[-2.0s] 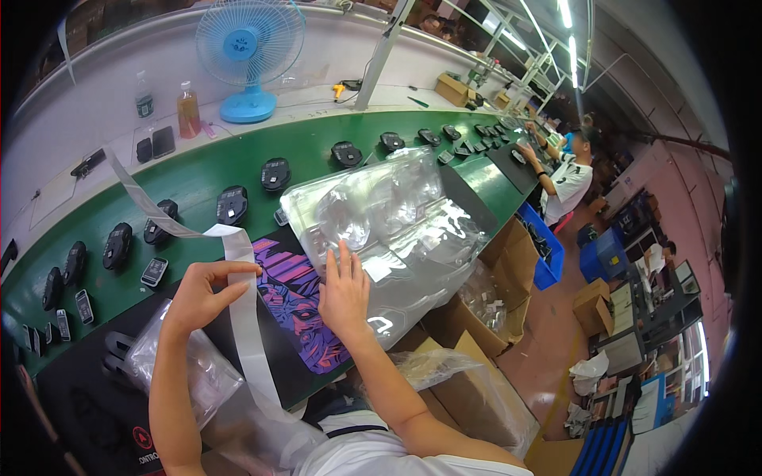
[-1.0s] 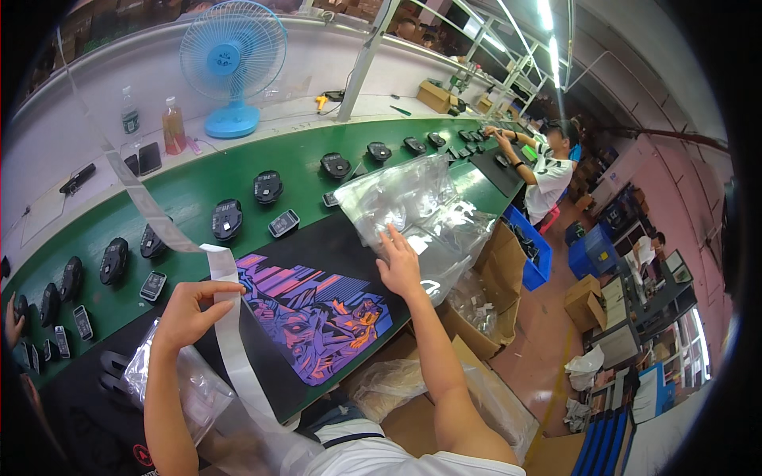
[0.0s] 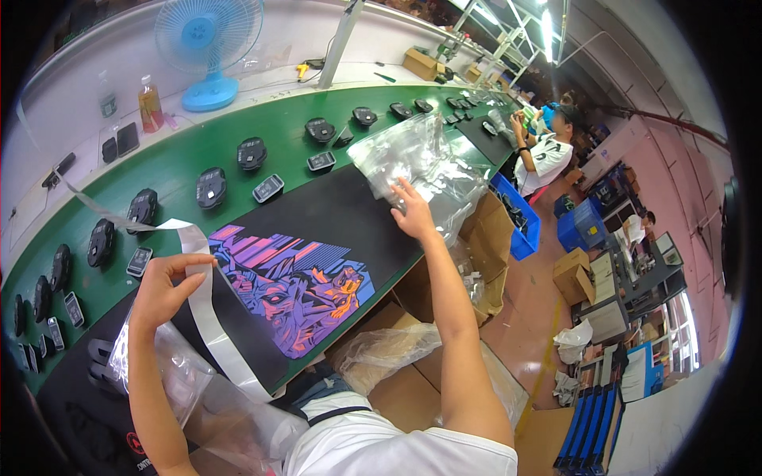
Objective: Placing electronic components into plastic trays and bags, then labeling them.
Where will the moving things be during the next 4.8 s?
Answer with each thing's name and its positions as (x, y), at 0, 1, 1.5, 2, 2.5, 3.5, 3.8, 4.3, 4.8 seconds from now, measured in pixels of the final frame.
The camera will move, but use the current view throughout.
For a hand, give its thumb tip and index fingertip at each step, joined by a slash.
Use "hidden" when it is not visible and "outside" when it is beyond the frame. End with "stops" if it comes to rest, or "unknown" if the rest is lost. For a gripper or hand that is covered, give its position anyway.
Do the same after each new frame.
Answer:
long strip of square labels: (190, 238) (206, 236) (203, 251) (216, 257) (196, 242) (195, 232) (194, 233) (197, 231) (194, 240)
single white square label: hidden hidden hidden hidden (220, 378) (220, 421) (221, 420) (212, 419) (230, 414)
left hand: (200, 279)/(209, 261) (219, 282)/(226, 263) (223, 299)/(227, 260) (235, 295)/(236, 278) (204, 254)/(240, 259) (217, 259)/(236, 265) (220, 260)/(237, 270) (224, 259)/(239, 270) (218, 263)/(231, 277)
right hand: (394, 210)/(392, 184) (274, 268)/(270, 252) (227, 296)/(221, 286) (246, 285)/(254, 276) (275, 350)/(285, 346) (250, 405)/(249, 396) (248, 403)/(248, 395) (236, 399)/(224, 352) (248, 414)/(234, 351)

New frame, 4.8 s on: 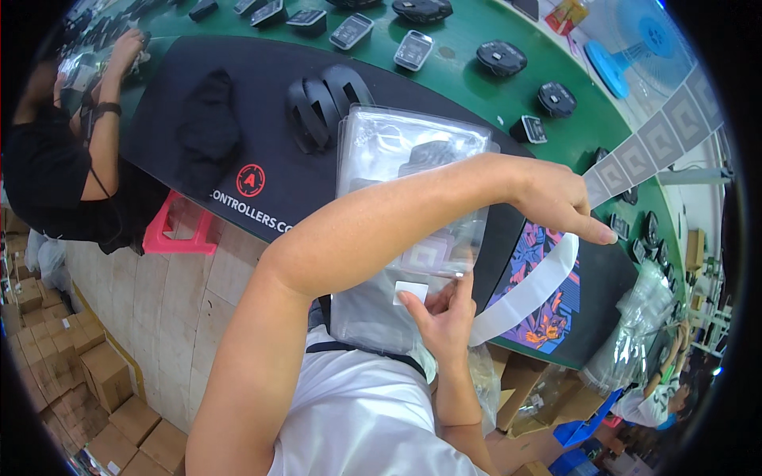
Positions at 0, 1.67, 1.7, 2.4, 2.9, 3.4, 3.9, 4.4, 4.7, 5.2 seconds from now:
long strip of square labels: (598, 187) (584, 162) (589, 166) (548, 215) (551, 198) (545, 188) (542, 190) (541, 201) (533, 173) (567, 151)
left hand: (609, 242)/(562, 232) (592, 228)/(562, 215) (592, 226)/(562, 214) (600, 192)/(567, 182) (596, 186)/(545, 180) (583, 197)/(550, 169) (574, 203)/(549, 171) (568, 213)/(555, 185) (547, 184)/(542, 154) (552, 186)/(566, 169)
right hand: (399, 296)/(462, 249) (433, 352)/(435, 347) (432, 353)/(434, 347) (412, 343)/(414, 340) (320, 306)/(315, 274) (338, 312)/(332, 288) (320, 340)/(318, 327) (303, 314)/(297, 298) (295, 312)/(291, 298) (403, 391)/(394, 365)

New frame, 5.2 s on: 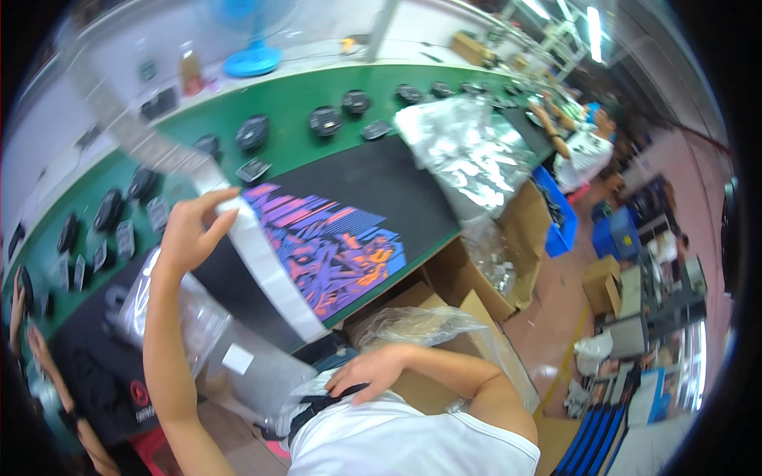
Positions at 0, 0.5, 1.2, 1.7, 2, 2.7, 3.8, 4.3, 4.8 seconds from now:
long strip of square labels: (217, 187) (210, 183) (217, 194) (224, 188) (217, 205) (179, 336) (175, 341) (172, 345) (173, 354)
stack of clear clamshell trays: (202, 333) (202, 333) (194, 334) (185, 336) (187, 340) (183, 333) (177, 336) stops
left hand: (231, 214)/(233, 191) (221, 214)/(227, 196) (243, 224)/(251, 212) (238, 221)/(241, 214) (236, 250)/(233, 207) (278, 435)/(276, 437) (264, 397)/(252, 395) (269, 421)/(250, 418) (262, 420)/(242, 409)
right hand: (356, 403)/(334, 396) (207, 300)/(210, 280) (215, 299)/(207, 278) (209, 330)/(207, 286) (209, 327)/(214, 306) (211, 321)/(211, 312) (197, 320)/(201, 310) (190, 317)/(196, 307) (188, 324)/(194, 311)

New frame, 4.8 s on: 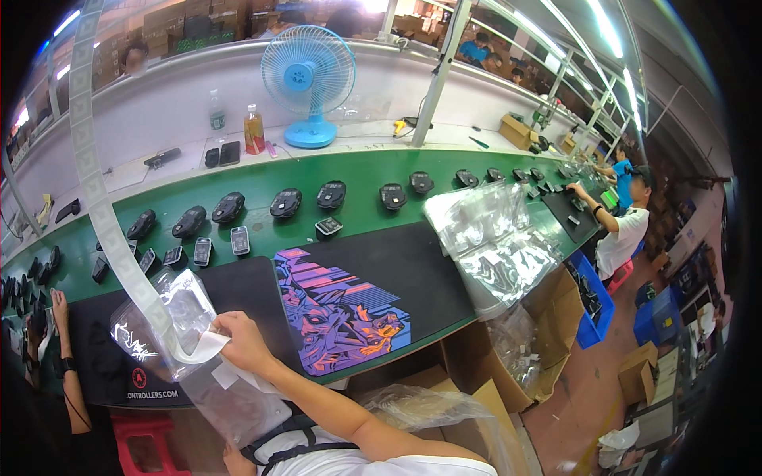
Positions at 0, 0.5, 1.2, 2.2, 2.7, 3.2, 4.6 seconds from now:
long strip of square labels: (185, 355) (168, 355) (161, 362) (213, 347) (214, 356) (207, 355) (177, 371)
stack of clear clamshell trays: (188, 339) (178, 332) (178, 335) (193, 356) (192, 355) (190, 349) (187, 340)
small beige printed packet: hidden hidden outside (230, 470) (231, 436) (235, 456) (274, 475)
left hand: (246, 446)/(232, 431) (236, 444)/(234, 438) outside (203, 464)/outside (189, 460)/(224, 460) (227, 474)/(253, 450) outside
right hand: (206, 337)/(215, 330) (199, 339)/(206, 330) (194, 342)/(202, 336) (219, 341)/(229, 337) (219, 344)/(229, 338) (218, 341)/(227, 337) (204, 350)/(212, 341)

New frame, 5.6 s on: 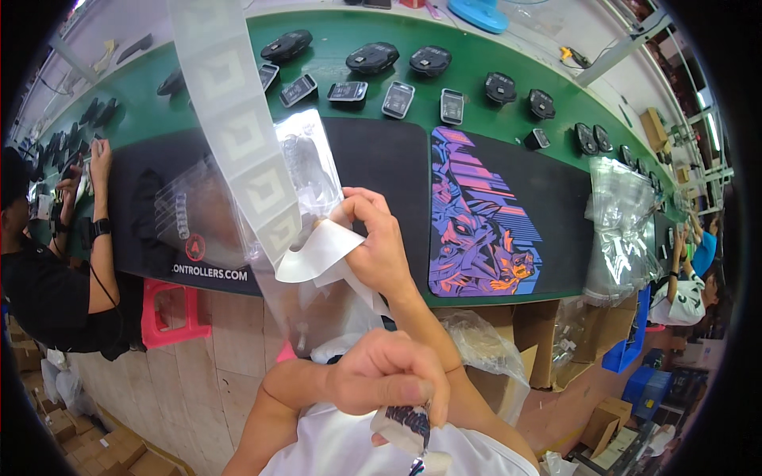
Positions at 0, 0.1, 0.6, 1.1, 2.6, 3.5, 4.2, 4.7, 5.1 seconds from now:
long strip of square labels: (283, 248) (282, 247) (273, 248) (263, 255) (265, 252) (264, 243) (256, 242) (236, 238) (251, 233)
stack of clear clamshell trays: (304, 208) (303, 206) (299, 203) (296, 201) (298, 204) (282, 197) (261, 186) (259, 178) (252, 184)
small beige printed packet: (407, 431) (413, 434) (434, 332) (420, 321) (423, 458) (468, 345) hidden hidden hidden
left hand: (420, 390)/(424, 412) (422, 390)/(425, 413) (424, 316)/(426, 305) (401, 307)/(398, 277) (413, 441)/(452, 427) (455, 355)/(471, 334) (459, 311)/(475, 290) (401, 342)/(416, 329) (225, 283)/(229, 270)
right hand: (322, 223)/(337, 215) (319, 227)/(334, 219) (312, 228)/(324, 217) (309, 232)/(324, 219) (310, 228)/(324, 218) (302, 221)/(317, 217) (284, 208)/(296, 201) stops

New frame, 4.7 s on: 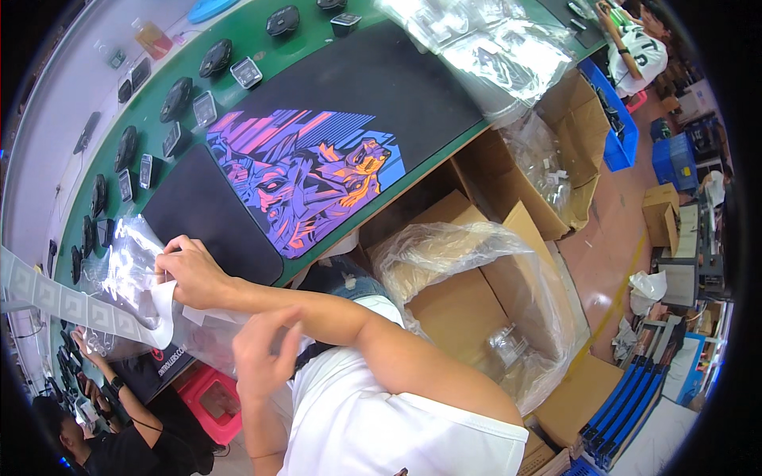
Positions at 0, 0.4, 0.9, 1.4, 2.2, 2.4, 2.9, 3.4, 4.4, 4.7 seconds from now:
long strip of square labels: (149, 333) (157, 322) (158, 267) (221, 247) (247, 226) (304, 199) (366, 233) (348, 245) (201, 230) (180, 246)
single white square label: hidden hidden (207, 313) (207, 313) (207, 313) (207, 313) (207, 313) (207, 313) (203, 307) (182, 305)
stack of clear clamshell trays: (137, 286) (139, 291) (171, 282) (189, 287) (193, 287) (193, 287) (193, 287) (193, 287) (192, 292) (183, 289)
left hand: (293, 324)/(293, 305) (165, 365)/(162, 355) (158, 301)/(139, 284) (158, 249)/(142, 230) (197, 182)/(199, 186) (186, 181)/(191, 183) (190, 183)/(190, 187) (186, 186)/(183, 194) (183, 182)/(184, 185) (166, 174)/(177, 171)
right hand: (163, 292)/(165, 281) (165, 288)/(166, 276) (197, 274)/(203, 260) (209, 260)/(210, 246) (268, 246)/(261, 237) (304, 274)/(291, 243) (343, 334)/(309, 308) (332, 349)/(295, 313) (238, 300)/(217, 261) (209, 293)/(186, 228)

